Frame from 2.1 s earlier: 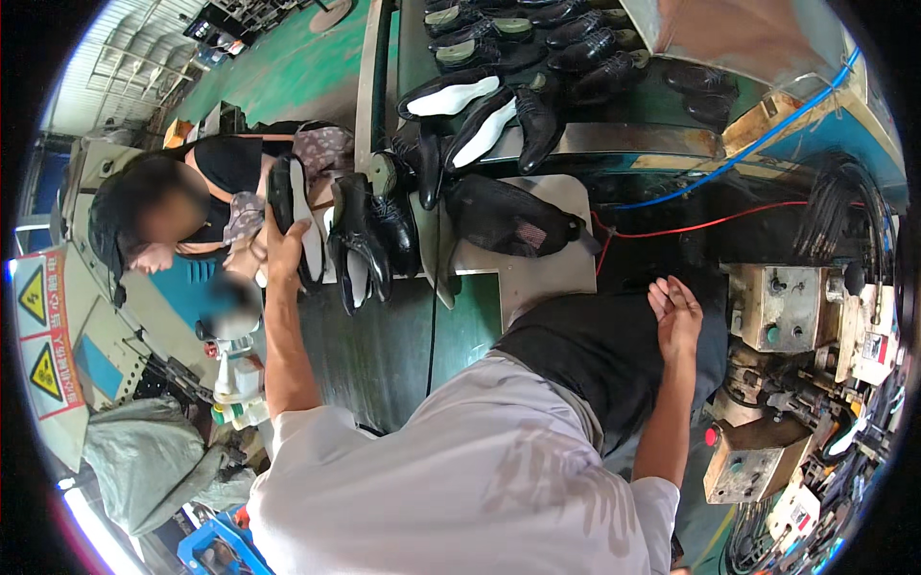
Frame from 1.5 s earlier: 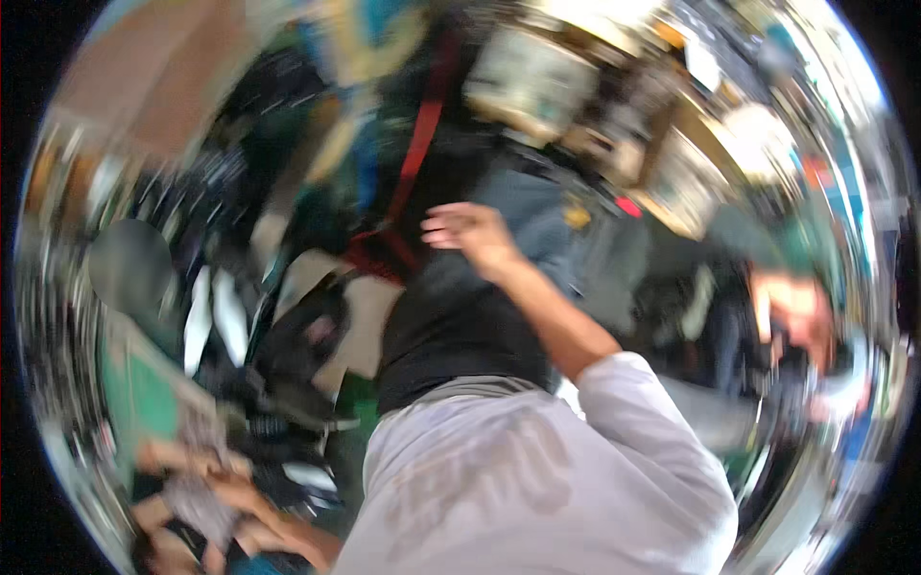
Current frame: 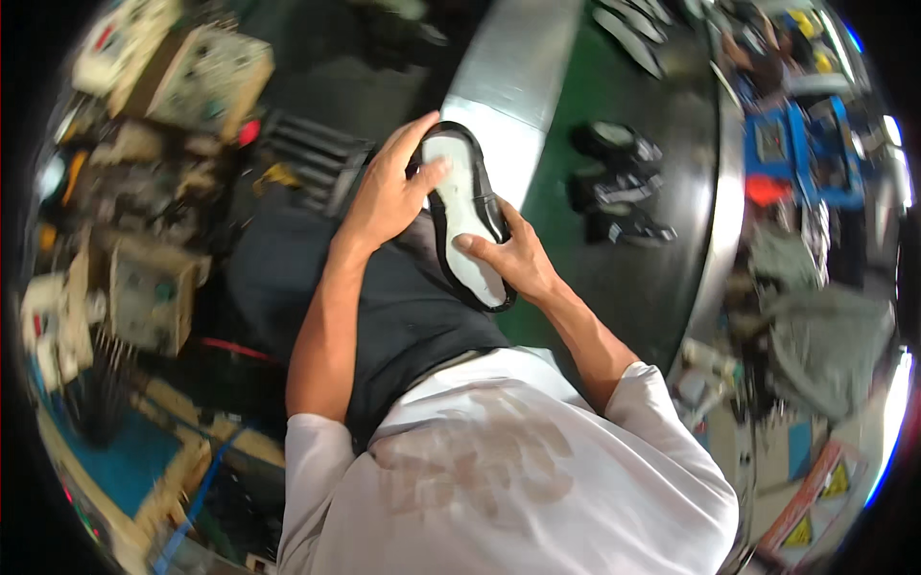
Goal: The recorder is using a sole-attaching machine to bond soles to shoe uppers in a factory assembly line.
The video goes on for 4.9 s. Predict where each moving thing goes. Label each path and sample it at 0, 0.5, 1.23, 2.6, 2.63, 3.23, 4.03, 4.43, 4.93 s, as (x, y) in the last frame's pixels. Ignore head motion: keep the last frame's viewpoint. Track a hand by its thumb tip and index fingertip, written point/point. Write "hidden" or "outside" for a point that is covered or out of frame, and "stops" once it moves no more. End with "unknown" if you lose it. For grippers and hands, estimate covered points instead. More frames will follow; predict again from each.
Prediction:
black leather shoe with white insole: (465, 213) (310, 295) (328, 292) (322, 298) (318, 301) (285, 336) (303, 284) (261, 192) (85, 165)
black leather shoe with white insole: hidden hidden hidden hidden hidden hidden (114, 174) (114, 174) (98, 267)
left hand: (444, 161)/(436, 116) (236, 270)/(233, 257) (274, 258)/(254, 246) (278, 297)/(245, 273) (275, 306)/(239, 278) (285, 377)/(217, 336) (257, 279)/(248, 257) (113, 226)/(116, 218) (83, 292)/(94, 250)
right hand: (463, 241)/(493, 200) (280, 268)/(272, 232) (300, 273)/(288, 227) (351, 322)/(345, 250) (350, 329)/(343, 251) (346, 331)/(294, 256) (383, 294)/(331, 314) (334, 251)/(285, 234) (134, 188)/(93, 191)

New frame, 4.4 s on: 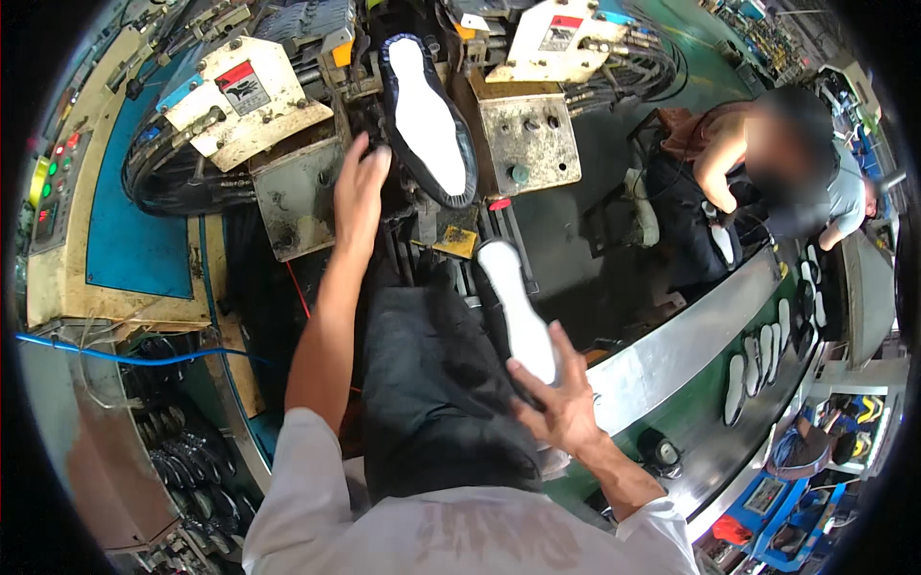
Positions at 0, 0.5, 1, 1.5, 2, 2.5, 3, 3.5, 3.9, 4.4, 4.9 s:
black leather shoe with white insole: (515, 316) (434, 88) (423, 92) (425, 99) (407, 97) (394, 54) hidden hidden hidden hidden hidden
black leather shoe with white insole: (427, 121) (356, 184) (314, 297) (351, 361) (356, 364) (375, 350) (383, 303) (408, 367) (439, 409) (465, 387) (458, 372)
left hand: (383, 158)/(380, 144) (330, 188)/(363, 161) (249, 306)/(340, 269) (335, 357)/(353, 333) (373, 386)/(356, 343) (338, 333)/(381, 325) (339, 291)/(402, 291) (390, 358)/(411, 340) (428, 413)/(418, 359) (461, 392)/(437, 351) (407, 360)/(408, 344)
right hand: (517, 404)/(509, 367) (443, 177)/(419, 121) (418, 174)/(408, 121) (418, 184)/(404, 129) (403, 181)/(389, 129) (395, 120)/(384, 75) (375, 89)/(370, 60) (426, 296)/(411, 263) (506, 345)/(468, 314) (472, 389)/(489, 326) (576, 361)/(590, 345)

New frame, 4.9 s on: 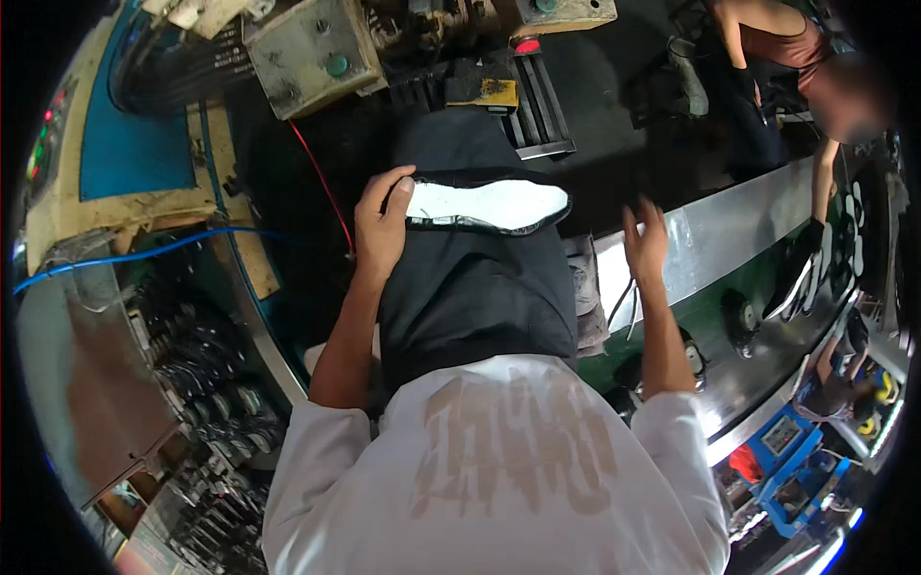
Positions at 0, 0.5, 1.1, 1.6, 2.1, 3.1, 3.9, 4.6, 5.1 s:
black leather shoe with white insole: (482, 203) (489, 210) (474, 211) (471, 211) (472, 211) (474, 213) (476, 212) (456, 208) (465, 212)
metal lasting pliers: (626, 302) (645, 291) (426, 224) (421, 226) (412, 222) (426, 234) (390, 216) (359, 186) (384, 230)
left hand: (420, 183)/(422, 167) (435, 244)/(423, 177) (439, 247)/(407, 180) (437, 249)/(402, 182) (440, 247)/(405, 180) (435, 249)/(409, 181) (425, 252)/(405, 216) (425, 244)/(390, 188) (423, 250)/(384, 195)
right hand: (623, 215)/(639, 199) (652, 291)/(642, 286) (473, 256)/(487, 266) (479, 256)/(493, 254) (471, 248)/(493, 246) (472, 262)/(491, 263) (439, 233)/(458, 235) (421, 224)/(437, 237) (425, 243)/(455, 250)

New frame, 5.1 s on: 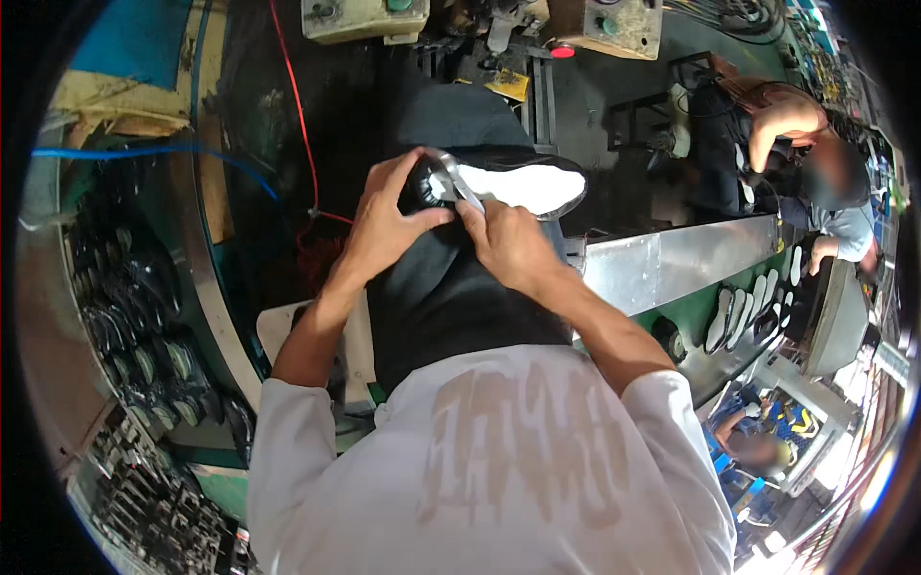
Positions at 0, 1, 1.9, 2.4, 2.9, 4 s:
black leather shoe with white insole: (501, 187) (485, 196) (482, 221) (495, 219) (496, 223) (541, 230)
metal lasting pliers: (459, 183) (568, 183) (534, 144) (536, 102) (507, 143) hidden
left hand: (442, 216)/(417, 148) (424, 203)/(403, 141) (492, 240)/(454, 198) (511, 246)/(457, 191) (516, 243)/(453, 188) (518, 286)/(496, 191)
right hand: (467, 208)/(485, 223) (554, 207)/(564, 205) (545, 185)/(552, 173) (546, 145)/(561, 130) (544, 158)/(543, 140) (596, 223)/(598, 199)

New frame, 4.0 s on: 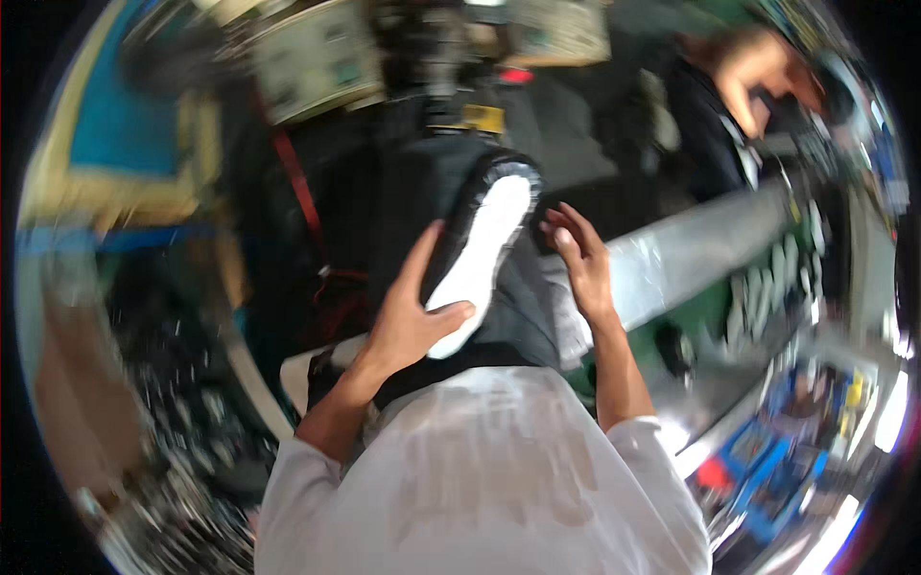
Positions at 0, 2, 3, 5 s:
black leather shoe with white insole: hidden (532, 443) (571, 389) (503, 243)
left hand: (469, 306)/(436, 224) (565, 215)/(600, 195) (513, 234)/(535, 220) (497, 162)/(498, 136)
right hand: (560, 237)/(564, 213) (544, 502)/(530, 498) (607, 404)/(597, 402) (506, 213)/(539, 166)

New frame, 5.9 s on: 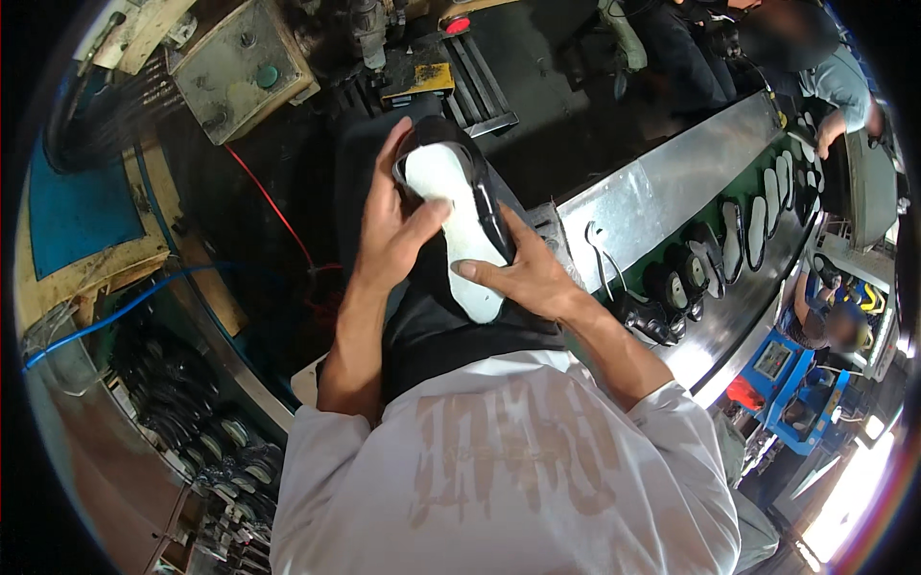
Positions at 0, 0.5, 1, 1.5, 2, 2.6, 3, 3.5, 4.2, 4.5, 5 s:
black leather shoe with white insole: outside outside outside outside outside (270, 135) (334, 233) (354, 268) (350, 262) (354, 242) (394, 209)
black leather shoe with white insole: (458, 223) (453, 235) (446, 185) (457, 188) (517, 90) outside outside outside outside outside outside
left hand: (430, 189)/(406, 127) (474, 291)/(455, 177) (404, 109)/(394, 86) (432, 114)/(414, 131) outside (155, 120)/(246, 61) (270, 218)/(326, 199) (311, 238)/(318, 231) (304, 236)/(323, 230) (313, 222)/(338, 203) (344, 170)/(354, 153)
right hand: (462, 263)/(488, 191) (458, 249)/(486, 171) (472, 252)/(495, 159) (493, 275)/(456, 235) (533, 200)/(518, 139) outside outside (358, 52)/(370, 17) outside outside outside

